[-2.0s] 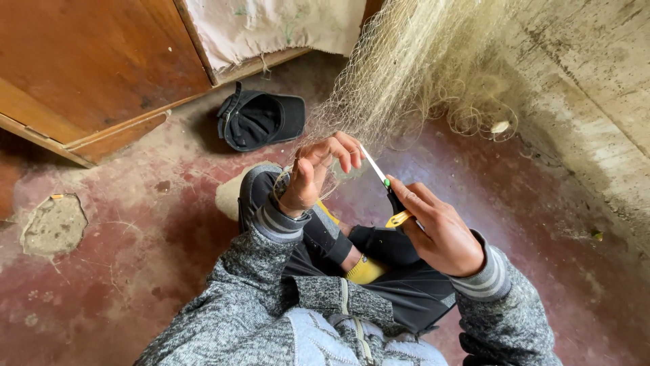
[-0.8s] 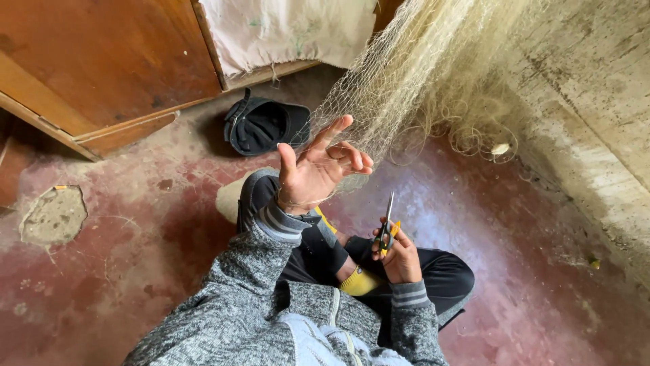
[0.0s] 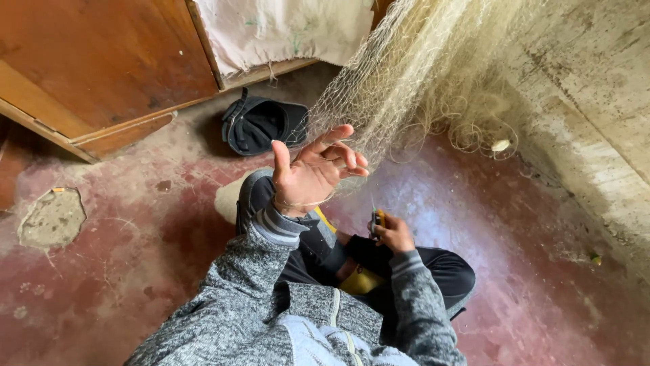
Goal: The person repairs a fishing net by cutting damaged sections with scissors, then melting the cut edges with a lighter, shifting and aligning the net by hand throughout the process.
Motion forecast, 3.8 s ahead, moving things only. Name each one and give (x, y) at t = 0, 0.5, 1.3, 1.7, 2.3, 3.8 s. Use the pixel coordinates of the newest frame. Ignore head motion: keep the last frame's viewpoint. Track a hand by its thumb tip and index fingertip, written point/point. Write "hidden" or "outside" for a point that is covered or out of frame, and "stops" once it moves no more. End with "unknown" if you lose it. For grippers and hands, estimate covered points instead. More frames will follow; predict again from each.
black-handled scissors: (375, 219) (361, 202) (368, 188) (375, 198) (400, 202) (356, 185)
orange plastic netting needle: (380, 219) hidden hidden (365, 211) (365, 211) (396, 317)
pale nylon fishing net: (414, 69) (410, 63) (417, 70) (421, 73) (425, 70) (373, 94)
left hand: (272, 144)/(350, 126) (269, 150)/(354, 125) (264, 152)/(347, 123) (266, 151)/(346, 127) (265, 141)/(344, 142) (256, 157)/(322, 149)
right hand: (372, 226)/(374, 215) (362, 221)/(366, 207) (363, 207)/(369, 197) (384, 190)/(382, 187) (382, 197)/(388, 199) (367, 333)/(357, 340)

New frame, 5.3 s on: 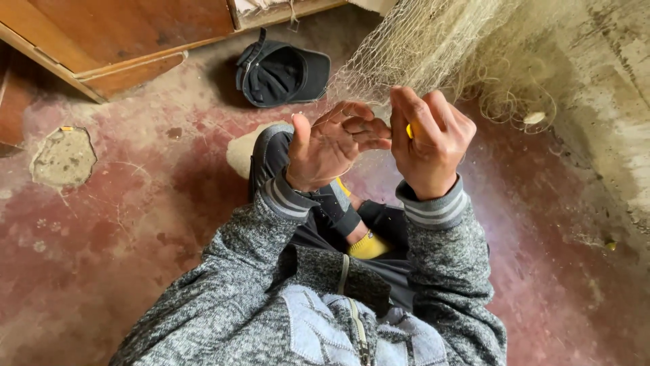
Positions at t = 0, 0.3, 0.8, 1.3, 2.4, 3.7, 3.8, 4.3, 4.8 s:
orange plastic netting needle: (409, 131) (418, 149) (417, 156) (431, 150) (427, 131) (390, 187) (398, 208) (365, 215) (356, 183)
pale nylon fishing net: (437, 49) (436, 49) (453, 56) (462, 50) (462, 48) (460, 55) (455, 55) stops
left hand: (291, 118)/(369, 112) (289, 119)/(368, 115) (291, 121)/(370, 123) (289, 122)/(370, 123) (297, 112)/(354, 120) (353, 151)/(387, 136) (342, 151)/(387, 132) (364, 173)/(400, 168) (373, 149)/(378, 156)
right hand: (398, 95)/(393, 92) (401, 110)/(399, 109) (399, 121)/(395, 121) (407, 116)/(408, 105) (427, 135)/(416, 115) (368, 203)/(379, 203) (393, 221)/(385, 225) (366, 221)/(354, 231) (365, 193)/(356, 199)

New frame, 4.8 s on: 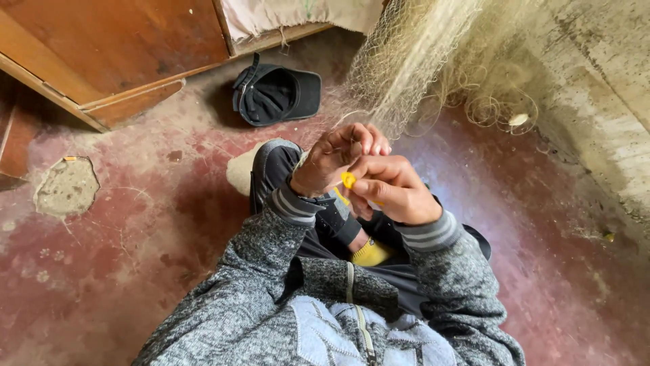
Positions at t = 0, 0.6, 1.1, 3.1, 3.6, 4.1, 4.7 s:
orange plastic netting needle: (348, 181) (395, 164) (397, 140) hidden (566, 143) (435, 135) (425, 150)
pale nylon fishing net: (427, 61) (438, 55) (434, 54) (415, 61) (428, 62) (449, 68) (450, 73)
left hand: (361, 147)/(366, 154) (346, 132)/(365, 123) (342, 131)/(366, 122) (325, 121)/(331, 128) (316, 111)/(345, 117) (411, 161)/(412, 131) (402, 133)/(403, 141)
right hand: (357, 188)/(349, 194) (396, 157)/(387, 148) (400, 143)/(388, 139) unknown

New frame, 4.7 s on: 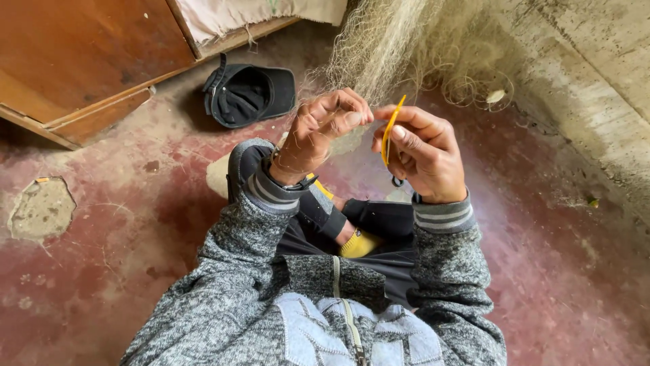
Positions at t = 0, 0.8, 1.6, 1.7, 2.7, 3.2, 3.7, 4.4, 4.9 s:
orange plastic netting needle: (390, 130) (379, 134) (368, 130) (380, 123) (422, 91) (436, 102) (411, 123) (400, 146) (374, 154)
pale nylon fishing net: (401, 49) (399, 48) (398, 44) (402, 42) (407, 43) (409, 45) (406, 44) (411, 44) (417, 56)
left hand: (362, 115)/(365, 124) (367, 122)/(370, 120) (367, 119)/(362, 119) (368, 121)/(363, 126) (379, 140)/(382, 139) (386, 139)/(385, 137) (379, 136)/(380, 138) (382, 135)/(381, 137) (378, 122)/(378, 123)
right hand: (394, 129)/(380, 114) (379, 137)/(362, 133) (365, 143)/(361, 158) (376, 134)/(363, 136) (422, 98)/(425, 79) (437, 109)/(438, 94) (419, 123)/(401, 104) (403, 146)/(385, 142) (373, 155)/(371, 139)

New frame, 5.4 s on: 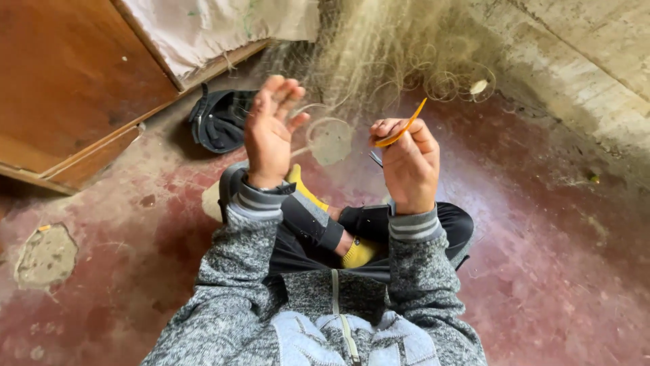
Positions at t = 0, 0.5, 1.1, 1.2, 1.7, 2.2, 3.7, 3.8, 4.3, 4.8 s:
orange plastic netting needle: (404, 127) (431, 104) (359, 117) (358, 121) (344, 111) (402, 113) (435, 116) (434, 115) (405, 134) (389, 155)
pale nylon fishing net: (386, 49) (406, 40) stops
left hand: (264, 93)/(279, 77) (331, 166)/(332, 168) (366, 119)/(361, 126) (363, 121)/(360, 126) (349, 110)/(346, 118) (386, 151)/(385, 138) (394, 165)/(402, 165) (396, 167)/(403, 166) (398, 137)/(402, 134) (392, 120)/(398, 117)
right hand: (404, 136)/(395, 133) (429, 117)/(424, 107) (368, 134)/(364, 131) (364, 134)/(361, 132) (350, 126)/(353, 120) (403, 120)/(406, 116) (436, 129)/(434, 125) (435, 128)/(433, 125) (409, 143)/(409, 137) (397, 168)/(394, 159)

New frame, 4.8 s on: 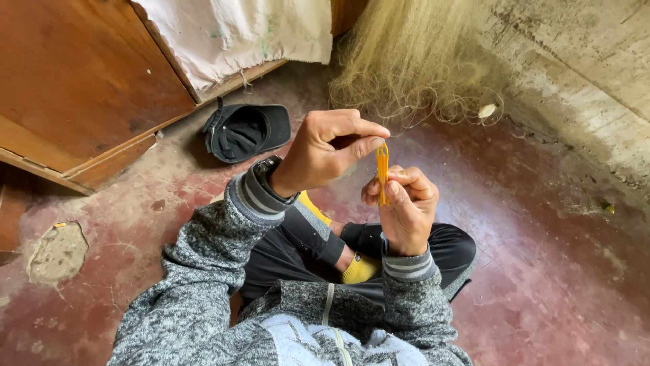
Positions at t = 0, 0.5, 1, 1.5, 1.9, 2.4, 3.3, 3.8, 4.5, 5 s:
orange plastic netting needle: (383, 174) (385, 160) (366, 149) (352, 160) (360, 152) (371, 137) (400, 150) (394, 158) (381, 177) (395, 140)
left hand: (382, 140)/(388, 137) (376, 159)/(384, 155) (365, 148)/(371, 154) (364, 152)/(364, 167) (363, 159)/(362, 148) (357, 171)/(363, 163) (351, 168)/(357, 165) (389, 153)/(388, 150) (391, 152)/(386, 152) (365, 169)/(369, 166)
right hand: (390, 187)/(387, 178) (394, 165)/(392, 159) (372, 169)/(370, 162) (349, 184)/(350, 180) (360, 160)/(356, 150) (374, 141)/(371, 138) (405, 152)/(398, 147) (402, 164)/(385, 151) (379, 179)/(369, 160) (401, 140)/(389, 123)

